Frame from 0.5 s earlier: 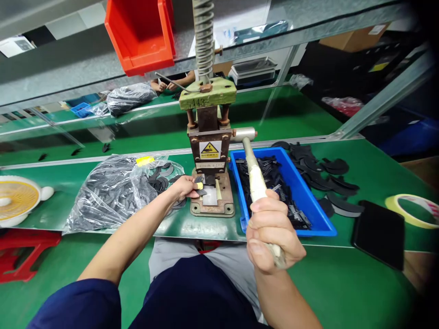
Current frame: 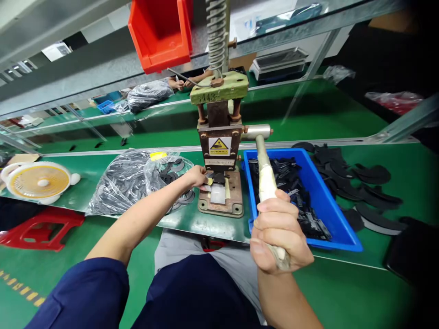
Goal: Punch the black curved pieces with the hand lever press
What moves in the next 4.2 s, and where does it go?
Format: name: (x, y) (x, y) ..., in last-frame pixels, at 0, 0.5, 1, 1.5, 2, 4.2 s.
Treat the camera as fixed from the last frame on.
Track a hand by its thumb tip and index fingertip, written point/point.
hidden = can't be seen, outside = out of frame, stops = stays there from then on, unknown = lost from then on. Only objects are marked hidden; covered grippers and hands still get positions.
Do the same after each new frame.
black curved piece: hidden hidden hidden (179, 185) (181, 184) (209, 178)
left hand: (211, 185)/(208, 180) (188, 174)/(188, 173) (186, 186)/(183, 180) (178, 188)/(179, 186) (178, 187)/(177, 186) (208, 182)/(206, 178)

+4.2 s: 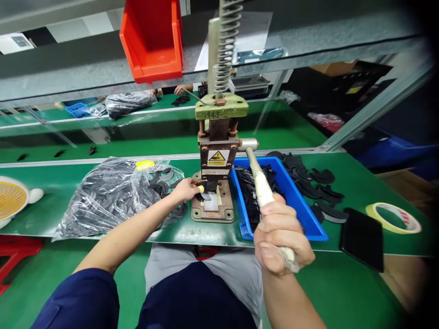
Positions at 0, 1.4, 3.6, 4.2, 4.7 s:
tape-wrapped press lever: (264, 192) (344, 134) stops
black curved piece: (202, 194) (191, 228) (123, 145) (118, 149) (118, 149)
black curved piece: (201, 186) (188, 231) (123, 145) (119, 149) (119, 149)
left hand: (201, 190)/(198, 186) (192, 226)/(195, 227) (129, 148)/(126, 145) (167, 203)/(174, 200) (173, 202)/(175, 203)
right hand: (261, 242)/(263, 238) (193, 232)/(195, 238) unknown

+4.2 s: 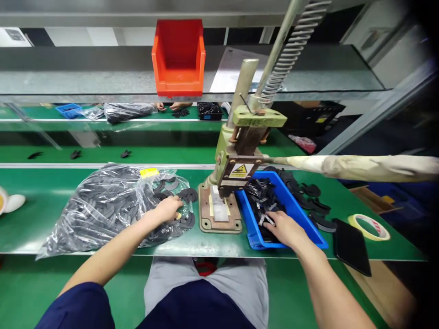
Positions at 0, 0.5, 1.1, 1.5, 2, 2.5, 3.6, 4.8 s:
tape-wrapped press lever: (357, 167) (357, 167) (357, 167) (357, 167) (357, 167) (357, 167) (303, 203) (271, 201)
small black plastic clip: hidden hidden (242, 256) (234, 254) (225, 250) (213, 205) (218, 199) (221, 197)
left hand: (175, 213)/(181, 210) (182, 212)/(184, 213) (235, 259)/(242, 258) (223, 257)/(229, 256) (215, 253)/(221, 252) (208, 208)/(211, 208) (208, 204)/(218, 203) (185, 197)/(191, 193)
right hand: (264, 218)/(262, 213) (271, 212)/(267, 209) (242, 254)/(238, 255) (230, 259)/(229, 254) (223, 255)/(224, 252) (232, 246)/(233, 247) (336, 242)/(313, 237) (288, 246)/(281, 245)

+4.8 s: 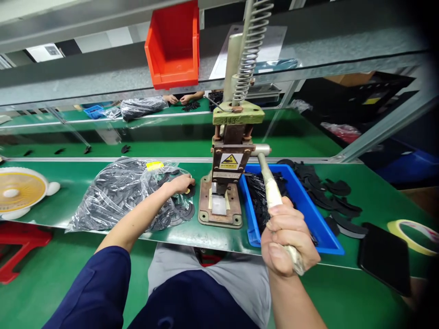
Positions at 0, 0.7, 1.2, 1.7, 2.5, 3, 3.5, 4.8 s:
black curved piece: (190, 184) (200, 195) (207, 194) (210, 190) (208, 194) stops
left hand: (186, 189)/(193, 186) (194, 195)/(199, 194) (207, 194)/(208, 193) (217, 193)/(208, 189) (212, 197)/(208, 191) (211, 197)/(209, 190) (213, 195)/(208, 188) (178, 187)/(184, 184)
right hand: (269, 241)/(266, 240) (269, 240)/(270, 242) (269, 239)/(272, 242) (270, 241)/(272, 241) (270, 242)/(276, 246) (272, 240)/(277, 245) (269, 239)/(275, 246) (267, 238)/(273, 245)

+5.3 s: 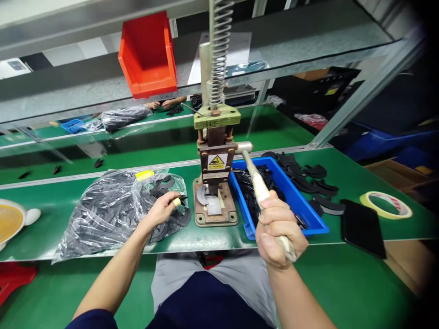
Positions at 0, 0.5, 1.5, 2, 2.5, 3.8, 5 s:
tape-wrapped press lever: (261, 192) (261, 192) (259, 192) (259, 193) (264, 189) (294, 146) (294, 146)
black curved piece: (201, 195) (201, 195) (207, 197) (205, 197) (204, 196) (208, 244) (210, 267)
black curved piece: (181, 198) (199, 198) (207, 192) (206, 192) (203, 190) (205, 248) (210, 271)
small black plastic clip: (212, 190) (212, 190) (212, 190) (212, 190) (212, 190) (214, 238) (213, 258)
left hand: (179, 200)/(181, 198) (193, 198)/(198, 196) (205, 196)/(206, 189) (206, 196)/(211, 191) (207, 196)/(202, 195) (205, 240)/(206, 240) (201, 263)/(210, 265)

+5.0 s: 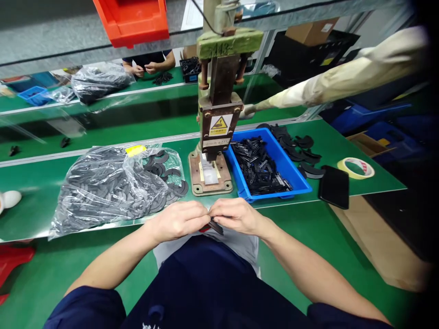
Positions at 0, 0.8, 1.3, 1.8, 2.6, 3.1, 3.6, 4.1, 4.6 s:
black curved piece: (215, 225) (130, 134) (99, 135) stops
black curved piece: (216, 227) (130, 132) (101, 135) stops
small black plastic clip: (212, 220) (141, 141) (108, 142) hidden hidden hidden hidden hidden hidden
small black plastic clip: hidden hidden hidden hidden hidden (261, 177) (222, 212) (216, 215) (209, 200)
left hand: (204, 223)/(213, 224) (136, 142)/(134, 140) (110, 136)/(105, 139) (115, 132)/(111, 131) (165, 179)/(170, 177) (187, 181)/(189, 171) (212, 215)/(218, 214) (209, 217)/(212, 217) (202, 200)/(206, 199)
right hand: (215, 220)/(207, 219) (211, 204)/(208, 203) unknown

